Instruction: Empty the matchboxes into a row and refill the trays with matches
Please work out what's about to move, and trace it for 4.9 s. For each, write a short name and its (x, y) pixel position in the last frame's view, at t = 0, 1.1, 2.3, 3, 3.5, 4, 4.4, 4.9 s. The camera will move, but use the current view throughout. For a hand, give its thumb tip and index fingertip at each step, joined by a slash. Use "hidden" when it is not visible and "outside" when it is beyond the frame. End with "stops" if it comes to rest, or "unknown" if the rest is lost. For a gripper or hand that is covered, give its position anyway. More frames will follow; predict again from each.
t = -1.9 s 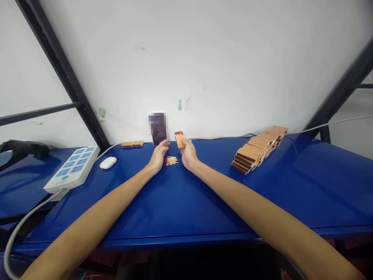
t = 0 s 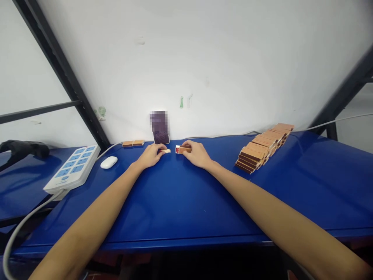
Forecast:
orange matchbox sleeve: (183, 149) (171, 155) (191, 139) stops
orange matchbox sleeve: (252, 152) (252, 152) (250, 154) (220, 165) (176, 157) (172, 150) stops
white matchbox tray: hidden (161, 155) (160, 148) (147, 149) (144, 149) stops
left hand: (166, 152)/(167, 151) (162, 158)/(162, 154) (159, 150)/(157, 148) (148, 145)/(149, 146) (163, 163)/(159, 156) (162, 152)/(160, 150) (173, 160)/(171, 147) (171, 157)/(170, 146)
right hand: (185, 152)/(181, 148) (174, 157)/(169, 156) (244, 155)/(241, 146) (212, 166)/(204, 157) (175, 155)/(180, 150) (173, 148)/(179, 147) (174, 149)/(180, 149) (169, 149)/(175, 148)

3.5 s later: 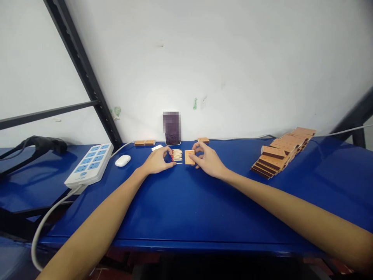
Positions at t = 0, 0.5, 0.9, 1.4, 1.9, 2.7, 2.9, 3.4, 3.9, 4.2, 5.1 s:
orange matchbox sleeve: (190, 157) (185, 150) (185, 152) (183, 151) (184, 149) (182, 148) (181, 151) (182, 156) (180, 158) (181, 156) (182, 159)
left hand: (175, 163)/(171, 156) (175, 152)/(172, 150) (185, 160)/(184, 147) (183, 157)/(183, 146) (183, 156)/(181, 145) (179, 151)/(176, 152) (183, 155)/(180, 152) (186, 163)/(184, 158) (178, 163)/(185, 154) (180, 161)/(183, 154) (176, 163)/(178, 159)
right hand: (189, 155)/(193, 151) (185, 148)/(192, 147) (186, 149)/(194, 150) (183, 149)/(188, 148) (187, 148)/(189, 143) (185, 150)/(185, 143) (184, 151)/(181, 148) (186, 157)/(180, 152) (187, 158)/(179, 152) (185, 158)/(179, 152) (185, 163)/(179, 155)

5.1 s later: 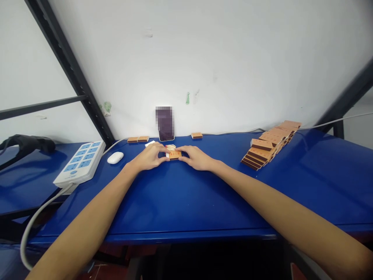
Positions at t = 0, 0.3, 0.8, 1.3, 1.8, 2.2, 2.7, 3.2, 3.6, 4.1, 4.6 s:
orange matchbox sleeve: (175, 155) (191, 146) (199, 140) stops
orange matchbox sleeve: hidden (259, 152) (259, 152) (257, 151) (255, 151) (246, 150) (221, 153) (184, 151) (181, 152) (180, 152) (174, 165)
white matchbox tray: (168, 156) (170, 154) (170, 153) (168, 147) (152, 149) hidden hidden hidden (151, 151) stops
white matchbox tray: hidden hidden hidden hidden hidden hidden hidden hidden hidden (171, 152) (166, 166)
left hand: (170, 159)/(171, 155) (168, 158)/(169, 154) (168, 157)/(170, 152) (166, 151)/(167, 146) (153, 151)/(154, 140) (171, 167)/(174, 146) (174, 160)/(173, 145) (172, 153)/(174, 144) (180, 161)/(184, 146) (173, 158)/(176, 149) (168, 168)/(166, 165)
right hand: (179, 158)/(173, 151) (194, 149)/(190, 145) (203, 143)/(200, 141) (221, 139)/(220, 130) (249, 150)/(240, 141) (247, 146)/(234, 145) (223, 157)/(215, 150) (183, 150)/(188, 146) (183, 147)/(188, 147) (182, 155)/(183, 150) (178, 169)/(175, 165)

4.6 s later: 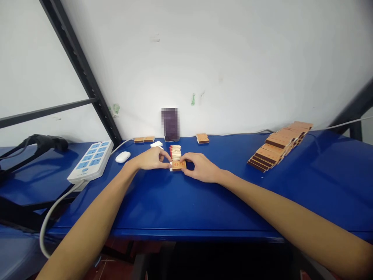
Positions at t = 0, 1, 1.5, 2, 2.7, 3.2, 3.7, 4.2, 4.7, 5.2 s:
orange matchbox sleeve: (179, 165) (179, 163) (179, 163) (179, 163) (179, 163) (180, 162) (186, 162) (204, 144) stops
white matchbox tray: (171, 166) (171, 164) (171, 164) (171, 164) (171, 164) (172, 163) (176, 162) (177, 161) (174, 156) (159, 153)
left hand: (173, 167)/(171, 164) (172, 132)/(165, 134) (172, 132)/(166, 132) (172, 134)/(166, 134) (168, 141)/(167, 143) (173, 167)/(172, 161) (174, 167)/(172, 162) (173, 166)/(171, 160) (171, 160)/(168, 156) (158, 155)/(155, 146)
right hand: (183, 169)/(180, 165) (184, 168)/(180, 165) (184, 167)/(181, 165) (183, 167)/(180, 164) (184, 167)/(180, 166) (184, 166)/(180, 164) (192, 164)/(188, 161) (211, 148)/(206, 144) (204, 151)/(198, 143) (203, 152)/(197, 145)

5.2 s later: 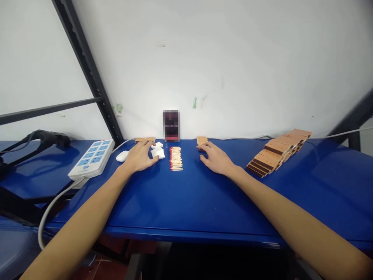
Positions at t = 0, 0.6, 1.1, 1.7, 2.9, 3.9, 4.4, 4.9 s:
orange matchbox sleeve: (265, 159) (261, 159) (255, 157) (182, 156) (185, 164) (182, 166) (202, 148) (204, 143)
left hand: (158, 156)/(155, 147) (162, 156)/(162, 146) (159, 155)/(158, 147) (175, 164)/(178, 155) (174, 165)/(177, 162) (173, 173)/(176, 164) stops
right hand: (202, 155)/(197, 148) (257, 167)/(256, 157) (254, 161)/(248, 154) (185, 157)/(178, 154) (192, 166)/(188, 164) (185, 171)/(182, 165) (207, 154)/(203, 150) (225, 150)/(218, 143)

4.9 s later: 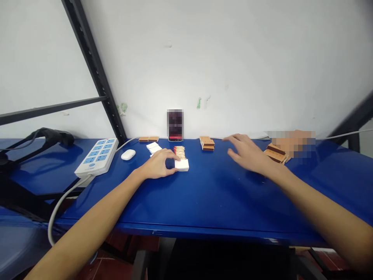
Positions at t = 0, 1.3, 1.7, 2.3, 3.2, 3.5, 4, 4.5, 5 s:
orange matchbox: hidden (212, 171) (197, 157) (196, 155) (197, 156) (196, 157) (196, 158) (195, 160) (196, 162)
white matchbox tray: (182, 164) hidden hidden (159, 154) (159, 158) (159, 158) (158, 157) (156, 155) (156, 154)
left hand: (178, 169)/(180, 161) (184, 176)/(186, 154) (177, 162)/(179, 151) (164, 152)/(163, 146) (163, 155)/(164, 150) (158, 152)/(163, 150) (165, 162)/(164, 152) (160, 150)/(159, 138) (167, 156)/(168, 158)
right hand: (229, 149)/(221, 142) (213, 175)/(205, 167) (197, 161)/(193, 154) (197, 161)/(192, 151) (196, 162)/(194, 152) (195, 164)/(192, 153) (194, 164)/(191, 153) (192, 168)/(189, 154) (193, 167)/(194, 163)

